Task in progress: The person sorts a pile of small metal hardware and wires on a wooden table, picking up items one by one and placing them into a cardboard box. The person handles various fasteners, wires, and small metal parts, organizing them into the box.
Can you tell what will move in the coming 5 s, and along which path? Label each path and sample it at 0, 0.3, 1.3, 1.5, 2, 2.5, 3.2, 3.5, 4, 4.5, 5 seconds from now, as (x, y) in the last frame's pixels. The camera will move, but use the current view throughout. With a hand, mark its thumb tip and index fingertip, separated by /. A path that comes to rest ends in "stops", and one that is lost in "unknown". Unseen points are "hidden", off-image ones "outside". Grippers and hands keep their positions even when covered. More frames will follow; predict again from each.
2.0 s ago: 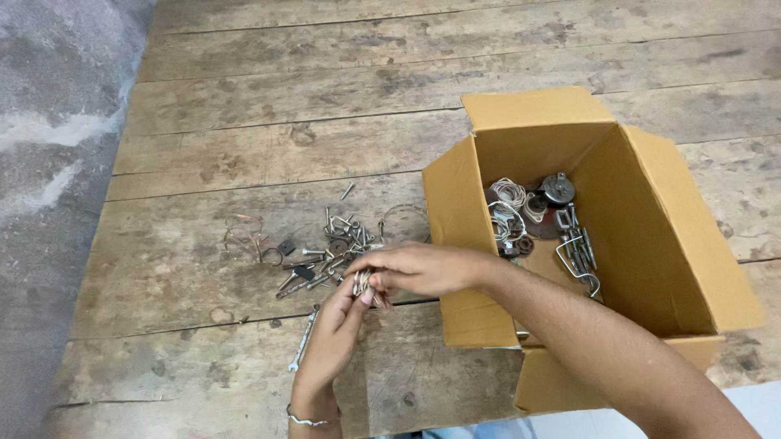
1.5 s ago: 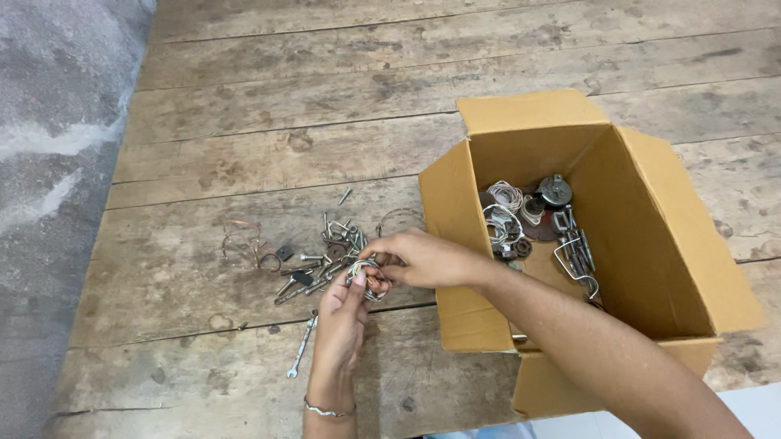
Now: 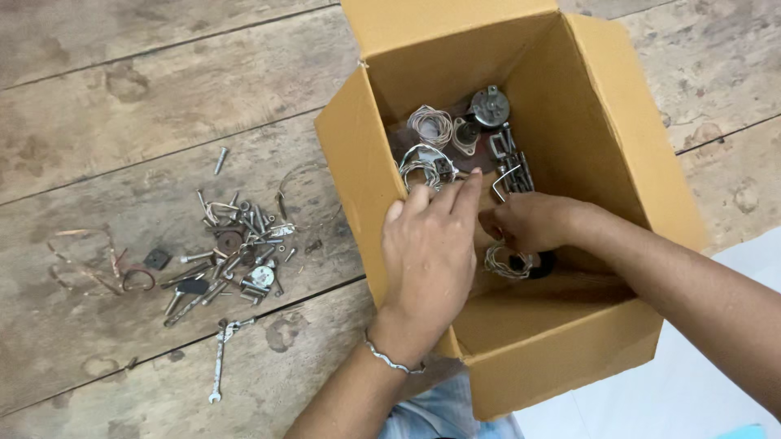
coiled white wire: (508, 261) (501, 254) (516, 282) (520, 292) (514, 293) (480, 323) stops
long copper wire: (100, 265) (100, 265) (100, 265) (100, 265) (100, 265) (100, 265) (100, 265) (109, 261) (190, 239) (238, 250) (226, 274)
left hand: (456, 224)/(473, 171) (460, 214)/(477, 166) (468, 215)/(468, 179) (466, 217)/(467, 181) (469, 221)/(472, 186) (446, 261)/(430, 201) (301, 284)/(293, 260) (255, 246)/(246, 245) (238, 250)/(239, 246) (136, 374)/(156, 365) (143, 342)/(136, 319)
right hand: (507, 255)/(505, 244) (506, 250)/(495, 240) (493, 253)/(491, 243) (511, 266)/(487, 242) (503, 268)/(500, 259) (496, 186)/(484, 192) (288, 248)/(291, 240) (305, 219)/(300, 211) (263, 243)/(225, 203) (255, 257)/(252, 250) (282, 348)/(291, 342)

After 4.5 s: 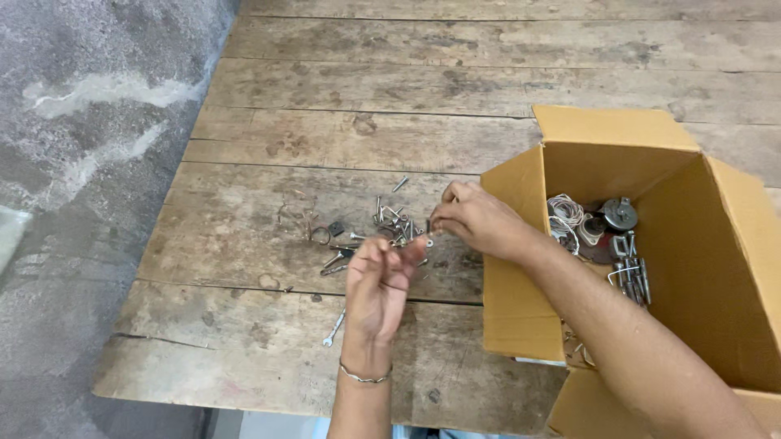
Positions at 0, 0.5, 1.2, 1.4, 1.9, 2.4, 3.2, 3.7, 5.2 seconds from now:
long copper wire: (397, 238) (379, 251) (380, 245) (370, 258) (431, 257) (396, 249) (411, 243) (387, 244) (383, 222)
left hand: (375, 250)/(384, 251) (375, 240)/(378, 226) (316, 247)/(324, 234) (270, 250)/(277, 234) (400, 253)/(420, 263) (360, 234)/(357, 221) (393, 236)/(392, 242) (327, 246)/(345, 240) (306, 246)/(315, 265)
right hand: (440, 228)/(436, 224) (430, 293)/(429, 298) (426, 258)/(422, 267) (420, 267)/(416, 277) (436, 214)/(432, 219) (424, 252)/(407, 255) (427, 236)/(421, 236) (425, 258)/(413, 264) (463, 190)/(457, 184)

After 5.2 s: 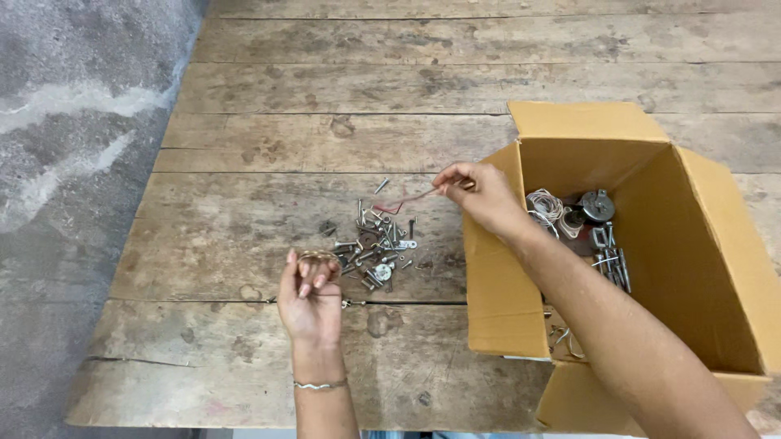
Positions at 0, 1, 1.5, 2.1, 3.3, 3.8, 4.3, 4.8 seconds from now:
long copper wire: (366, 226) (311, 244) (332, 247) (368, 245) (385, 248) (374, 260) (401, 261) (321, 253)
left hand: (286, 256)/(296, 275) (172, 327)/(196, 322) (181, 322)/(206, 315) (363, 251)/(378, 270) (368, 259)/(365, 270) (338, 260)/(352, 247) (404, 270)/(397, 273) (282, 259)/(290, 234)
right hand: (444, 189)/(438, 185) (434, 187)/(424, 188) (454, 166)/(467, 152) (408, 258)/(380, 193) (405, 229)/(400, 228) (403, 271)/(398, 276) (409, 253)/(404, 249) (398, 260)/(392, 264)

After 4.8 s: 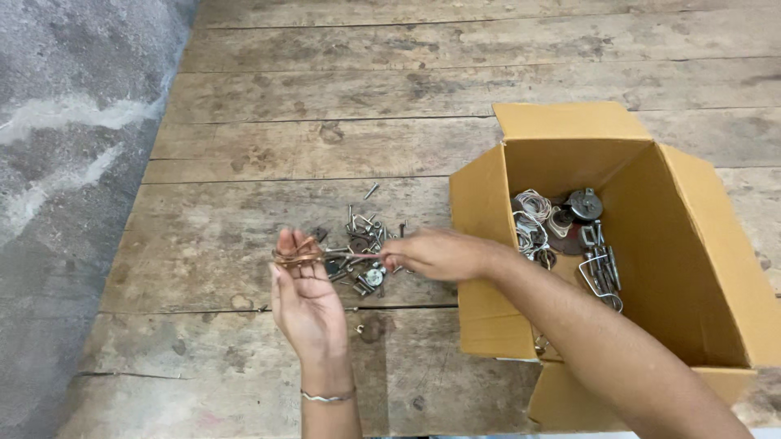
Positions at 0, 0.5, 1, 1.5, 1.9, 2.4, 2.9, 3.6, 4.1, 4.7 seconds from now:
long copper wire: (311, 256) (388, 254) (363, 256) (390, 257) (390, 272) (427, 219) (549, 212) (588, 290) (587, 312) (585, 281)
left hand: (273, 264)/(280, 239) (387, 265)/(394, 270) (347, 252)/(356, 231) (404, 271)/(393, 254) (395, 280)/(401, 268) (408, 214)/(418, 213) (512, 216)/(523, 214) (574, 249)/(572, 208) (571, 255)/(583, 230) (570, 258)/(581, 236)
right hand: (389, 261)/(384, 265) (402, 226)/(399, 223) (395, 262)/(390, 259) (399, 271)/(402, 249) (396, 258)/(372, 262) (427, 212)/(411, 208) (530, 219)/(509, 208) (594, 302)/(583, 303) (599, 323)/(594, 319) (612, 323)/(586, 280)

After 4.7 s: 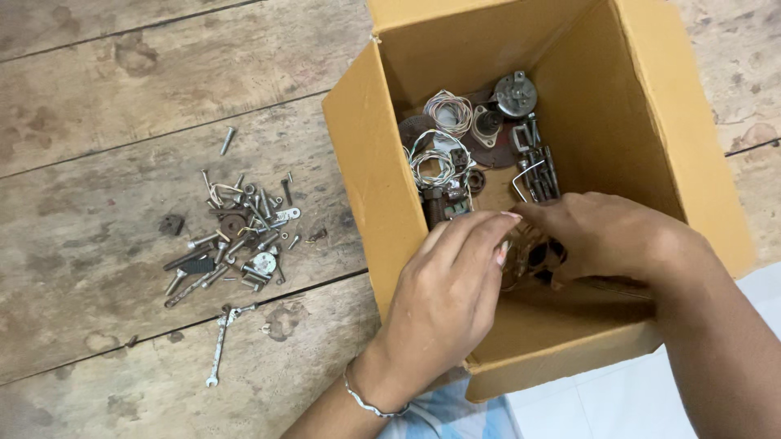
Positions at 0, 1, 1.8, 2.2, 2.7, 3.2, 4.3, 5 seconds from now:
long copper wire: (522, 259) (528, 209) stops
small silver wrench: (220, 346) (220, 346) (220, 335) (214, 317) (329, 233) hidden hidden hidden
left hand: (497, 254)/(509, 218) (356, 280)/(314, 223) (236, 325)/(217, 324) (191, 323)/(190, 319) (253, 210)/(278, 210) (483, 217)/(515, 152) (359, 234)/(315, 190) (284, 277)/(247, 264)
right hand: (559, 285)/(527, 222) (361, 219)/(356, 198) (310, 308)/(276, 279) (316, 306)/(285, 276) (330, 272)/(324, 245) (578, 144)/(576, 137) (310, 201)/(311, 183) (327, 266)/(296, 234)

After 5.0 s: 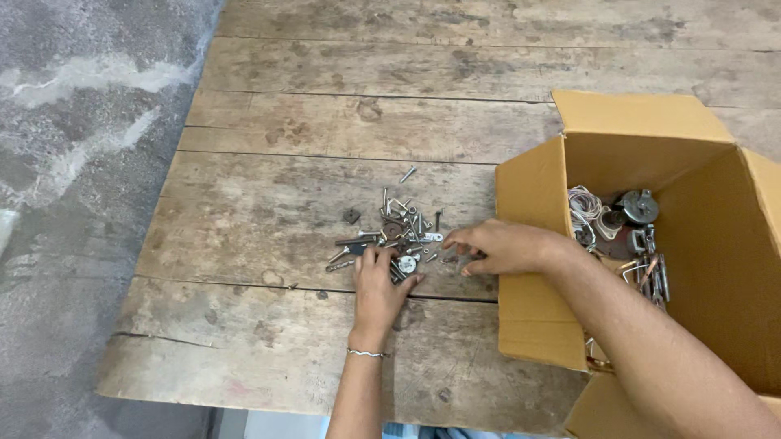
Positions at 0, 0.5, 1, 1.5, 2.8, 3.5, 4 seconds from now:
round silver metal disc: (406, 263) (393, 256) (404, 259) (417, 262) (609, 238) (602, 249) (602, 249)
left hand: (416, 277)/(395, 257) (389, 252)/(393, 253) (436, 282)/(416, 264) (425, 269)/(421, 265) (570, 253)/(617, 222) (576, 249)/(620, 228) (478, 218)/(474, 195)
right hand: (463, 275)/(444, 246) (463, 279)/(442, 249) (463, 279)/(442, 249) (458, 277)/(439, 247) (604, 243)/(603, 235) (615, 214)/(615, 209) (493, 202)/(492, 194)

